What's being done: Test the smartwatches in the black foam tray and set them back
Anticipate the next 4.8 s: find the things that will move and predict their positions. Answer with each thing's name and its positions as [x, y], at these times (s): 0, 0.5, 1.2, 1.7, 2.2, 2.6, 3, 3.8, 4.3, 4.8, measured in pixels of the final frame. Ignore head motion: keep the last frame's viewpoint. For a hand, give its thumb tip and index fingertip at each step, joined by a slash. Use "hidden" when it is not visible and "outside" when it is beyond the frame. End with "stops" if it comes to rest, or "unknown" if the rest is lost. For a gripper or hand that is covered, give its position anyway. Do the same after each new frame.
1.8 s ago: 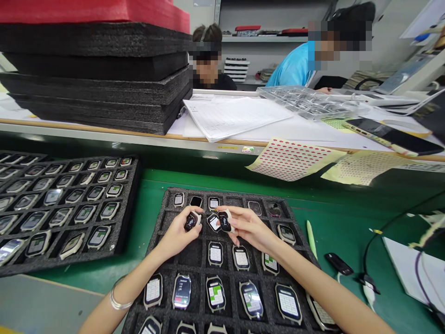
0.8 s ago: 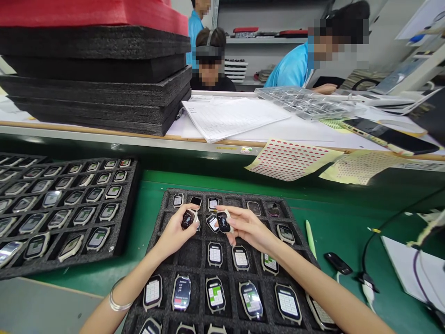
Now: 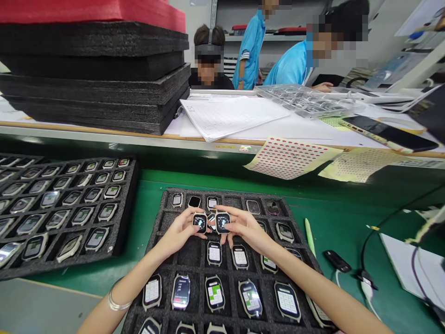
silver smartwatch: [200, 223] [195, 217] [195, 220] [193, 214] [211, 221] [206, 224] [205, 225] [203, 226] [201, 225] [211, 224]
silver smartwatch: [222, 222] [222, 221] [235, 204] stops
silver smartwatch: [253, 207] [253, 207] [252, 205] [255, 206] [237, 221] [237, 228] stops
left hand: [203, 225]/[205, 212] [200, 223]/[198, 206] [201, 217]/[201, 209] [205, 219]/[199, 200] [224, 227]/[221, 208] [218, 227]/[218, 215] [214, 230]/[216, 217] [212, 230]/[216, 218] [210, 229]/[213, 216] [214, 227]/[216, 210]
right hand: [224, 225]/[214, 204] [221, 238]/[214, 202] [245, 202]/[243, 200] [253, 199]/[255, 199] [239, 222]/[227, 204] [240, 226]/[225, 212] [240, 228]/[226, 216] [239, 227]/[226, 213] stops

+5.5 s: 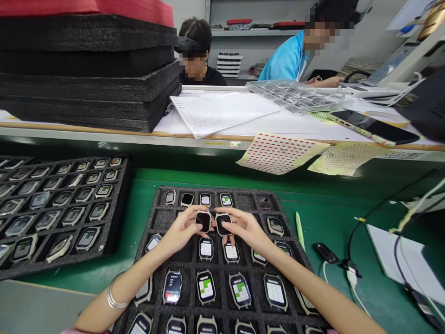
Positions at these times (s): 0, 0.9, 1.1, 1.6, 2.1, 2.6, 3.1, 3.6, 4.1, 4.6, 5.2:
silver smartwatch: [203, 222] [195, 223] [194, 222] [193, 221] [192, 221] [192, 221] [198, 219] stops
silver smartwatch: [223, 224] [222, 229] [222, 229] [222, 228] [222, 228] [222, 228] [223, 221] [225, 223] [224, 223] [245, 198] [244, 201]
right hand: [222, 223]/[215, 208] [224, 233]/[213, 217] [225, 232]/[213, 217] [225, 232]/[214, 217] [224, 230]/[214, 217] [225, 230]/[214, 217] [225, 223]/[216, 207] [226, 225]/[217, 205] [222, 240]/[216, 206] [243, 202]/[240, 191] [260, 200]/[261, 195]

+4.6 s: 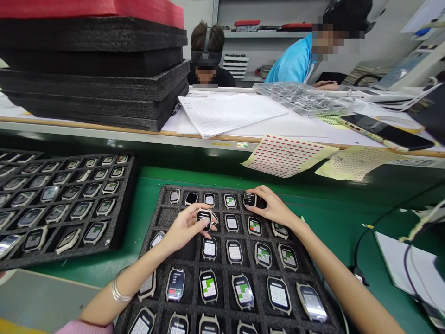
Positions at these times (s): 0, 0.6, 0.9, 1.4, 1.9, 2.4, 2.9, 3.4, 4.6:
purple smartwatch: [270, 203] [269, 202] [265, 200] [233, 215] [232, 223] [233, 223] [232, 224] [231, 224] [229, 222]
left hand: [210, 219]/[212, 207] [213, 225]/[211, 208] [212, 223]/[210, 207] [213, 223]/[211, 204] [208, 227]/[212, 211] [204, 227]/[210, 212] [204, 227]/[210, 213] [204, 227]/[210, 215] [207, 224]/[209, 205]
right hand: [248, 204]/[245, 192] [265, 202]/[266, 198] [261, 198]/[255, 195] [236, 216]/[226, 203] [235, 222]/[223, 208] [237, 222]/[224, 209] [236, 224]/[223, 211] [234, 224]/[223, 210] [232, 220]/[222, 210]

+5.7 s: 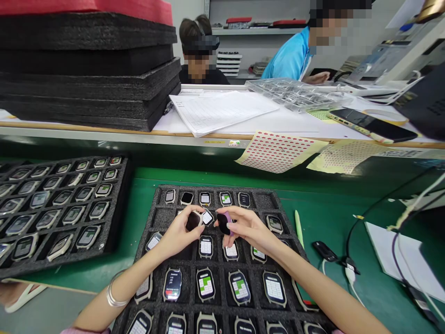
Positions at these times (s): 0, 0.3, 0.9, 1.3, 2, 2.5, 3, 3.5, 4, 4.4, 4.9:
silver smartwatch: [193, 221] [191, 222] [190, 221] [191, 223] [189, 218] [201, 220] [202, 222] [194, 222] stops
purple smartwatch: [224, 224] [227, 223] [230, 223] [234, 225] [233, 226] [226, 221] [226, 224] [225, 224] [226, 223] stops
left hand: [201, 225]/[205, 211] [200, 226]/[204, 214] [200, 224]/[201, 212] [203, 224]/[202, 213] [201, 217]/[198, 207] [203, 226]/[207, 206] [204, 225]/[209, 209] [202, 227]/[206, 213] stops
right hand: [228, 224]/[217, 210] [230, 223]/[218, 211] [233, 223]/[223, 210] [237, 227]/[224, 211] [238, 227]/[224, 212] [228, 225]/[219, 209] [227, 223]/[219, 212] [227, 229]/[217, 213] [228, 224]/[217, 211] stops

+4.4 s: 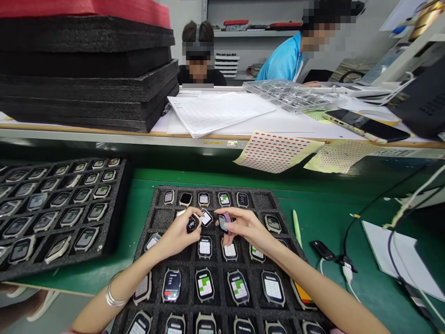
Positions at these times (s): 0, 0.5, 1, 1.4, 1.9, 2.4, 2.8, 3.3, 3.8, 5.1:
purple smartwatch: [224, 223] [223, 220] [222, 221] [222, 221] [222, 219] [222, 219] [221, 219] [223, 224] [224, 225] [264, 200]
left hand: [199, 227]/[204, 217] [199, 227]/[205, 216] [202, 230]/[208, 217] [198, 225]/[203, 214] [197, 222]/[201, 210] [197, 222]/[200, 211] [199, 224]/[203, 208] stops
right hand: [225, 225]/[215, 211] [224, 225]/[214, 211] [222, 228]/[212, 213] [221, 228]/[212, 214] [221, 226]/[213, 211] [222, 226]/[213, 211] [224, 224]/[215, 207] [225, 224]/[214, 206] [223, 224]/[214, 209] [258, 202]/[253, 193]

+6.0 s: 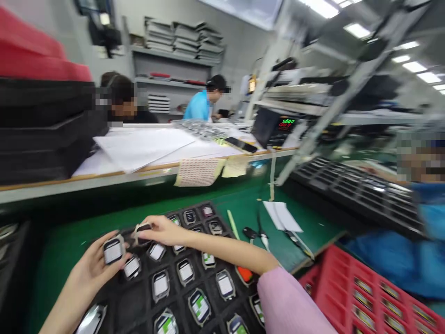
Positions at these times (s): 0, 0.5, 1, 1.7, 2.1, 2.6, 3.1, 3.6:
silver smartwatch: [114, 250] [127, 253] [139, 256] [137, 250] stops
silver smartwatch: [143, 232] [176, 243] [175, 236] [170, 232] stops
right hand: [136, 232]/[137, 230] [177, 266]/[170, 252] [179, 234]/[164, 230] [174, 228]/[162, 222] [176, 232]/[163, 225] [178, 233]/[166, 227] [176, 233]/[165, 226] [175, 229]/[163, 223]

